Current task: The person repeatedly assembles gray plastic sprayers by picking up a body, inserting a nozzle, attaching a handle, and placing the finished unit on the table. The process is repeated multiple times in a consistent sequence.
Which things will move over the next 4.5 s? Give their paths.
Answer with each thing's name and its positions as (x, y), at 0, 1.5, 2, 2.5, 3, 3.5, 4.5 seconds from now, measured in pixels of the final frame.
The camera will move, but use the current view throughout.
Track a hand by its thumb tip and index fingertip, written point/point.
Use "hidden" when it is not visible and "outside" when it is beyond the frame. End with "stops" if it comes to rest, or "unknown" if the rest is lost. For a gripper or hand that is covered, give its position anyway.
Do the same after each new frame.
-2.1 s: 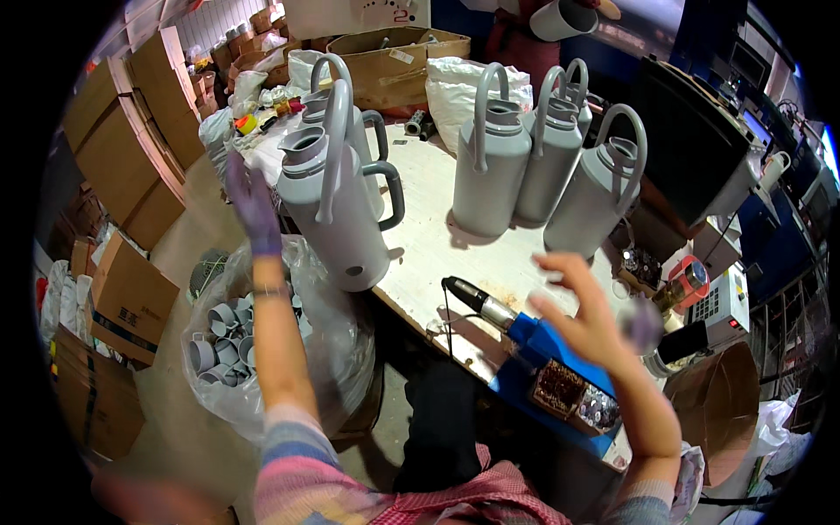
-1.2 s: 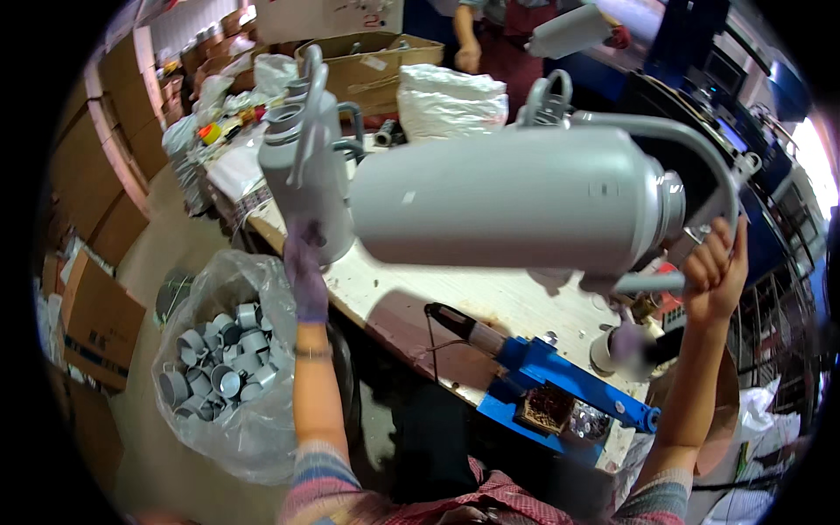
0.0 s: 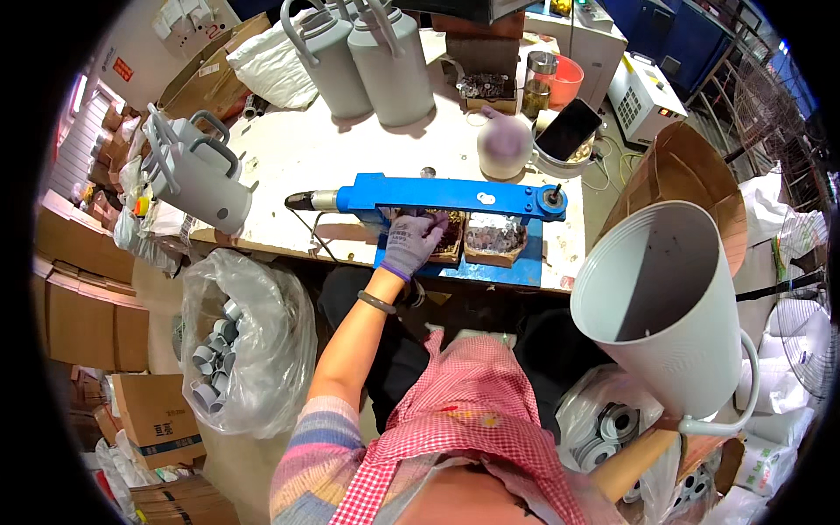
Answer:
light gray plastic jug body with loop handle: hidden hidden hidden (643, 291) (621, 262) (495, 188) (496, 182)
left hand: (438, 231)/(435, 223) (477, 245)/(481, 234) (486, 245)/(482, 237) (545, 189)/(559, 176) (509, 205)/(518, 189) (389, 210)/(399, 219) (383, 218)/(386, 220)

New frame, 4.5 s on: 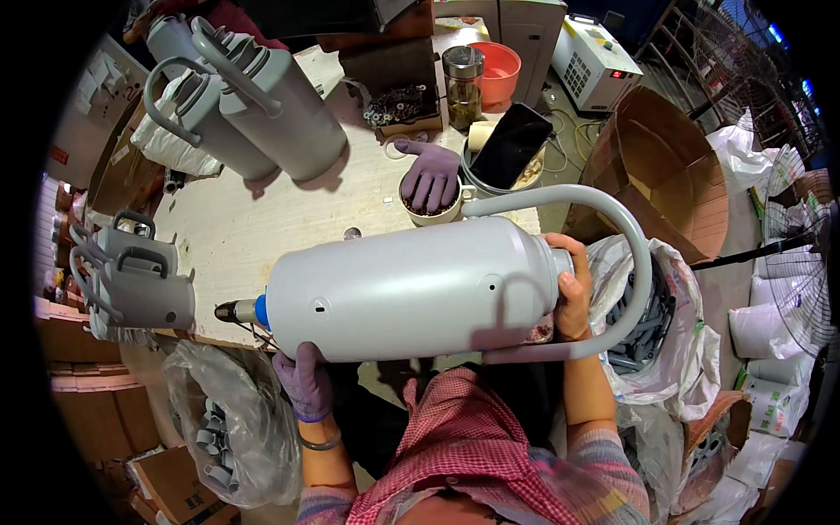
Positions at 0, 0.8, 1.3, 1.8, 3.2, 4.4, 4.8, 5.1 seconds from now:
light gray plastic jug body with loop handle: (413, 289) (410, 291) (391, 284) (385, 269) (397, 308) (386, 304) (384, 314) (505, 322)
dark gray curved side handle: hidden hidden hidden (684, 359) (388, 214) (395, 239) (370, 249) (514, 227)
left hand: (303, 341)/(310, 331) (287, 337)/(298, 317) (277, 330)/(285, 310) (281, 321)/(280, 298) (331, 318)/(335, 304) (338, 328)/(337, 315) (337, 330)/(336, 309) (331, 337)/(328, 315)
right hand: (565, 275)/(549, 239) (620, 288)/(617, 269) (625, 297)/(630, 291) (666, 380)/(679, 368) (414, 215)/(445, 244) (428, 248)/(439, 255) (380, 280)/(408, 251) (517, 265)/(533, 227)

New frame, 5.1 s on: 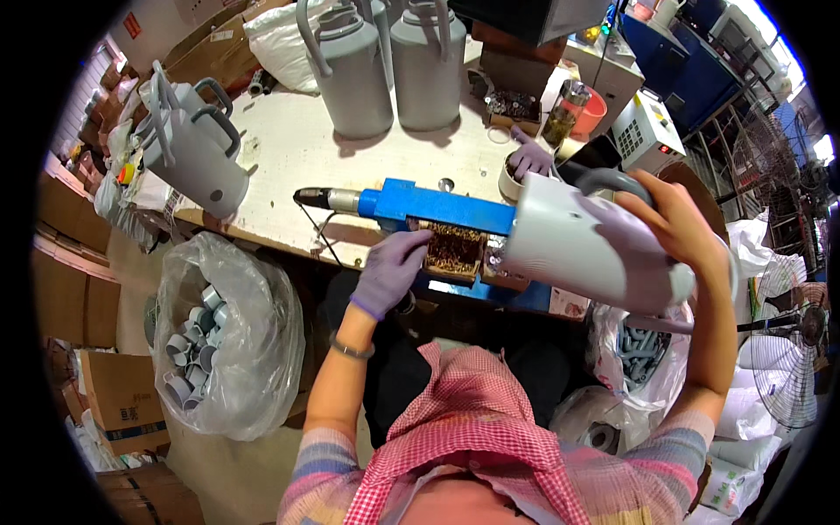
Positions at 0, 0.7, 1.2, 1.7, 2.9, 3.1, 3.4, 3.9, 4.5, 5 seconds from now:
light gray plastic jug body with loop handle: (597, 247) (633, 326) (625, 309) (624, 299) (625, 303) (630, 300) (641, 258) (607, 241) (603, 244) (596, 237)
dark gray curved side handle: (619, 182) (690, 309) (683, 310) (679, 300) (673, 301) (676, 295) (670, 221) (627, 201) (618, 221) (619, 227)
left hand: (421, 248)/(422, 230) (451, 250)/(449, 243) (588, 227)/(587, 219) (583, 234)/(597, 216) (577, 229)/(592, 218) (573, 234)/(594, 217) (560, 225)/(567, 194) (564, 230)/(557, 242) (568, 230)/(559, 239) (565, 244)/(564, 235)
right hand: (622, 200)/(625, 190) (691, 322)/(689, 320) (679, 324)/(680, 322) (677, 314)/(678, 315) (670, 311)/(676, 319) (678, 301)/(682, 310) (678, 229)/(681, 240) (629, 202)/(639, 212) (614, 219)/(634, 232) (612, 225)/(632, 234)

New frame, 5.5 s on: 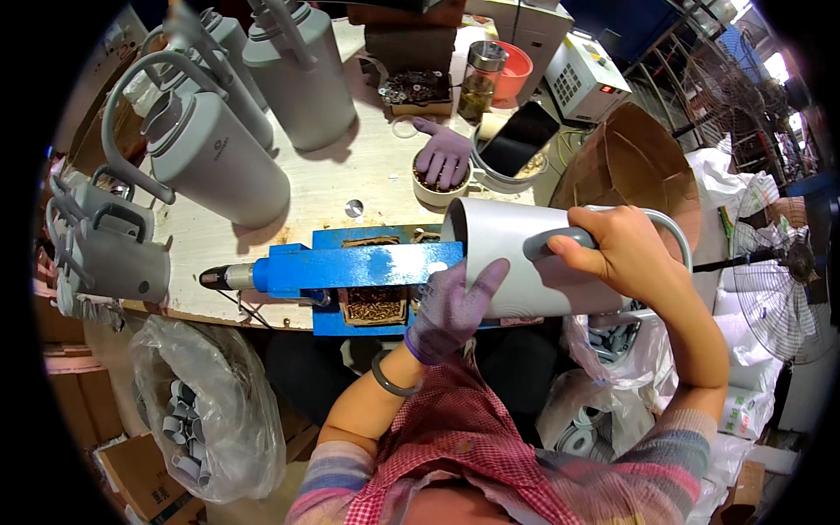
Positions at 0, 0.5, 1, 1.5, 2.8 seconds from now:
light gray plastic jug body with loop handle: (535, 260) (540, 261) (626, 443) (413, 379) (415, 439)
dark gray curved side handle: (564, 239) (562, 231) (696, 377) hidden (359, 345)
round gray plastic base cap: hidden hidden hidden (581, 409) (574, 432)
left hand: (502, 268)/(507, 261) (498, 253)/(494, 255) (514, 390)/(528, 388) (341, 385)/(348, 360) (249, 423)/(256, 397)
right hand: (553, 247)/(588, 242) (552, 237)/(581, 235) (677, 400)/(658, 411) (564, 415)/(578, 415) (534, 483)/(549, 439)

